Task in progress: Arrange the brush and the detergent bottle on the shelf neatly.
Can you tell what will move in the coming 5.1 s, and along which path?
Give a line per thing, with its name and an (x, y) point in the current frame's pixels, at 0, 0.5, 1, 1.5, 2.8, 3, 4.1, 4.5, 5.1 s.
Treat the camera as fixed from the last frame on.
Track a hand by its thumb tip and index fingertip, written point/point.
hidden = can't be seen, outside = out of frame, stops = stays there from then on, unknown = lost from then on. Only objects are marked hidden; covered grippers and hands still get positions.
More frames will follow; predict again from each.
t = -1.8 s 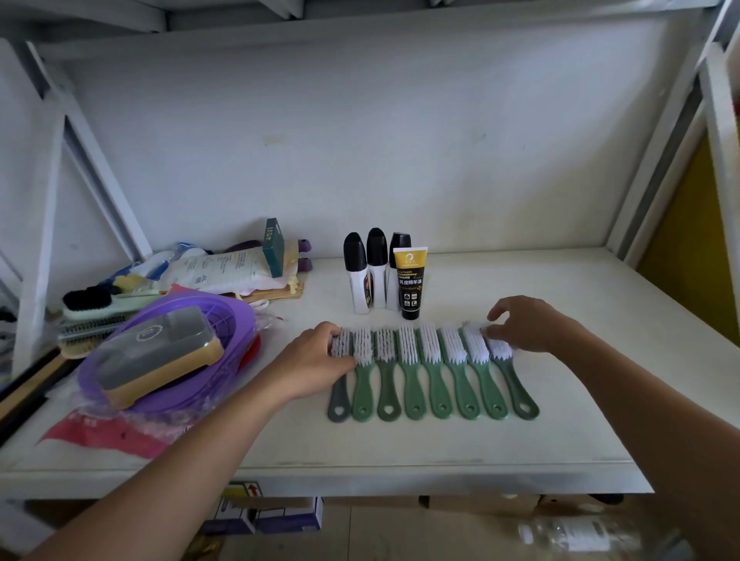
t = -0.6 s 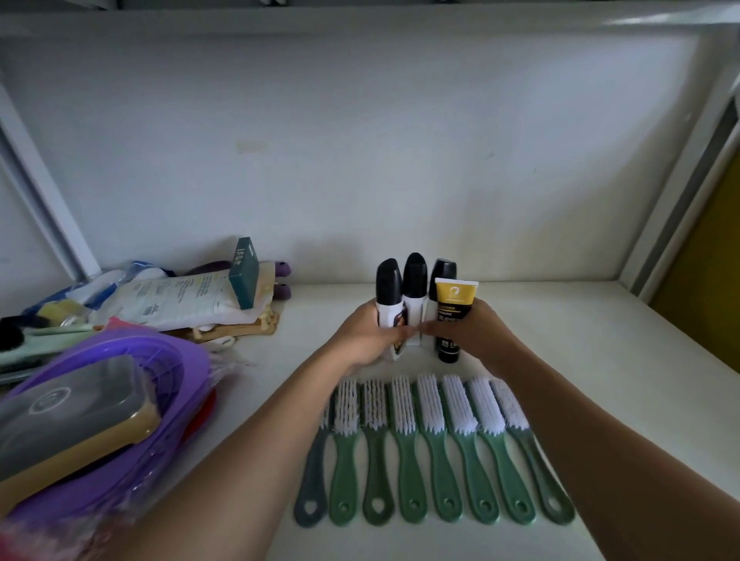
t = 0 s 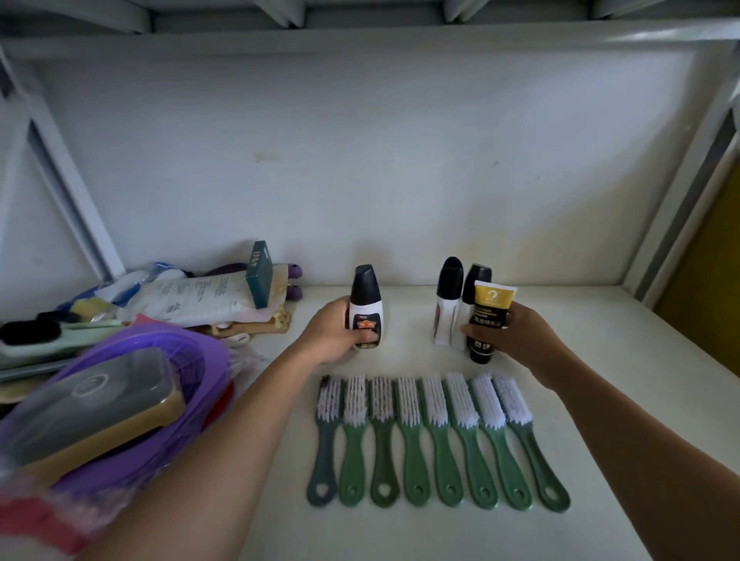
white bottle with black cap: (365, 308) (343, 311) (336, 315) (334, 315) (338, 310) stops
white bottle with black cap: (447, 301) (446, 302) (433, 306) (399, 317) (394, 308) stops
yellow and black tube: (488, 320) (458, 338) (458, 338) (458, 338) (458, 338) (458, 338) (566, 324) (574, 322) (573, 321)
left hand: (374, 340)/(369, 318) (354, 347)/(352, 326) (342, 352)/(340, 321) (346, 342)/(338, 315) (352, 348)/(342, 314) (338, 347)/(316, 310) (364, 364)/(349, 331) (359, 361)/(344, 329) (364, 356)/(352, 322)
right hand: (463, 331)/(476, 320) (471, 249)/(489, 226) (431, 282)/(437, 260) (380, 286)/(411, 281) (405, 325)/(414, 300) (442, 286)/(434, 268) (546, 352)/(556, 339) (550, 353)/(579, 335) (449, 303)/(503, 245)

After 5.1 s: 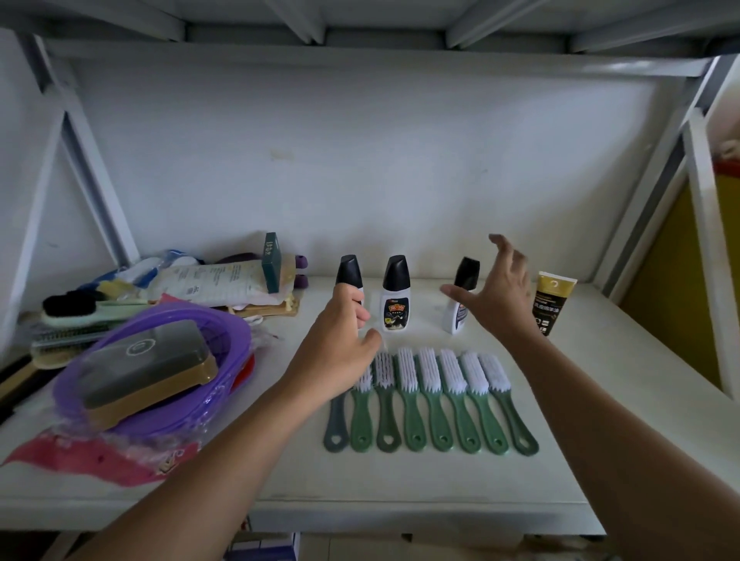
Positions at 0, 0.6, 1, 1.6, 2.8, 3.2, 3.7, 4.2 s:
white bottle with black cap: (460, 295) (445, 290) stops
yellow and black tube: (548, 305) (548, 305) (548, 305) (548, 305) (548, 305) (545, 306) (494, 301) (495, 304)
left hand: (374, 327)/(364, 299) (378, 325)/(374, 294) (375, 333)/(374, 303) (367, 352)/(377, 342) (349, 342)/(362, 336) (350, 344)/(362, 338) (350, 342)/(359, 334) (323, 347)/(322, 338)
right hand: (444, 288)/(490, 240) (447, 318)/(455, 309) (441, 315)/(441, 304) (449, 321)/(440, 304) (543, 289)/(587, 273) (524, 325)/(536, 317) (481, 323)/(484, 317) (499, 344)/(514, 348)

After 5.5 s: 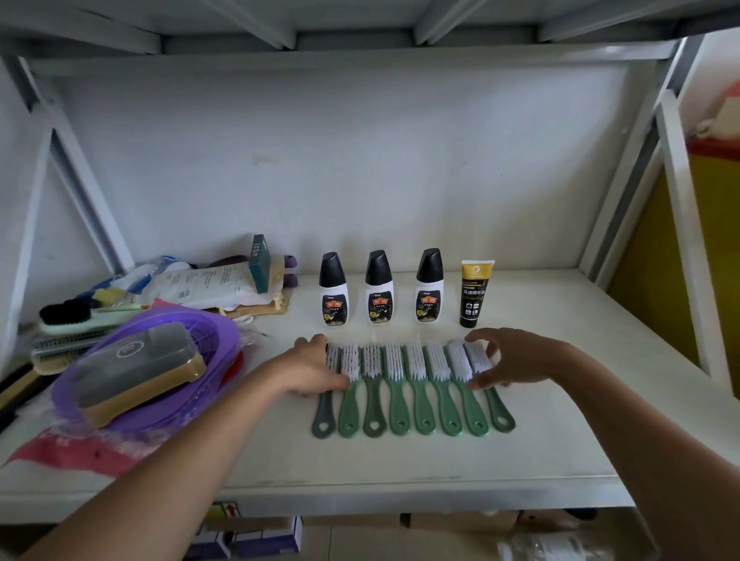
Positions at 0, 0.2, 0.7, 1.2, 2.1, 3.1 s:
white bottle with black cap: (333, 289) (333, 289) (333, 289) (333, 289) (334, 289) (339, 311)
yellow and black tube: (474, 293) (474, 293) (474, 293) (474, 291) (472, 290) (465, 311)
left hand: (351, 382)/(327, 342) (351, 383)/(328, 343) (312, 334)/(295, 310) (331, 328)/(315, 307) (344, 324)/(335, 302) (385, 261)/(381, 239)
right hand: (470, 386)/(465, 336) (472, 387)/(466, 343) (481, 333)/(501, 315) (452, 316)/(469, 307) (453, 318)/(465, 302) (420, 261)/(420, 247)

